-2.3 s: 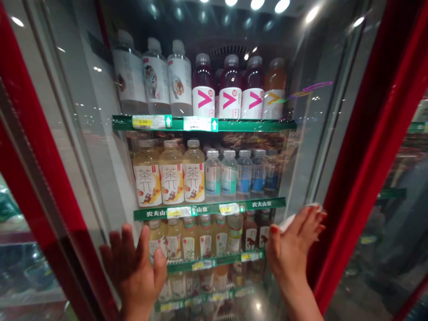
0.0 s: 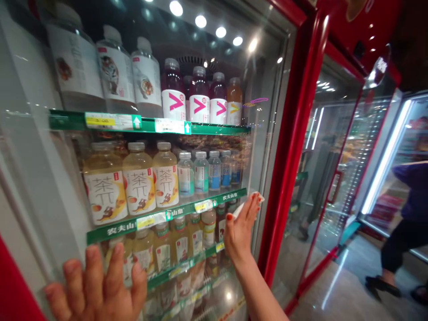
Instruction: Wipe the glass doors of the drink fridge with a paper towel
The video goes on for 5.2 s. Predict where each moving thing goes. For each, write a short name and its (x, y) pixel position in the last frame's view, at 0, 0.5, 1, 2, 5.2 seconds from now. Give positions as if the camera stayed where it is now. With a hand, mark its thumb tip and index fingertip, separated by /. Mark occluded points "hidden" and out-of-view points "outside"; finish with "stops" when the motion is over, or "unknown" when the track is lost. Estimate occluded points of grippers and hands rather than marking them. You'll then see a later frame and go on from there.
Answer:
white paper towel: (246, 206) (244, 199) (214, 205) (243, 206) hidden
right hand: (226, 219)/(250, 202) (225, 218)/(244, 196) (206, 241)/(211, 211) (237, 233)/(235, 212) unknown

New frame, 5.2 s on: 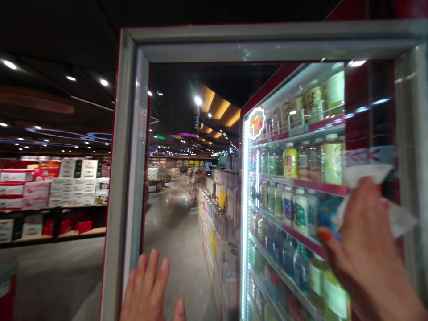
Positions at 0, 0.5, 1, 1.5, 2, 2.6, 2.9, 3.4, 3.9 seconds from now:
white paper towel: (371, 192) (372, 189) (285, 206) (241, 222) (212, 171) (163, 189) (190, 171) (215, 292) (288, 317)
red-framed glass fridge door: (264, 205) (267, 199) (264, 200) (266, 207) (242, 215) (224, 218) (220, 217) (221, 217) (216, 211)
left hand: (173, 290)/(163, 266) (171, 281)/(165, 256) (170, 280)/(164, 255) (185, 247)/(184, 216) (182, 293)/(146, 224) (175, 278)/(123, 238) (178, 283)/(133, 233) (189, 247)/(182, 216) (187, 247)/(179, 217)
right hand: (300, 231)/(342, 191) (297, 228)/(340, 186) (251, 276)/(261, 212) (240, 271)/(235, 218) (201, 219)/(200, 179) (166, 222)/(156, 187) (174, 224)/(171, 188) (221, 314)/(222, 286) outside/(261, 315)

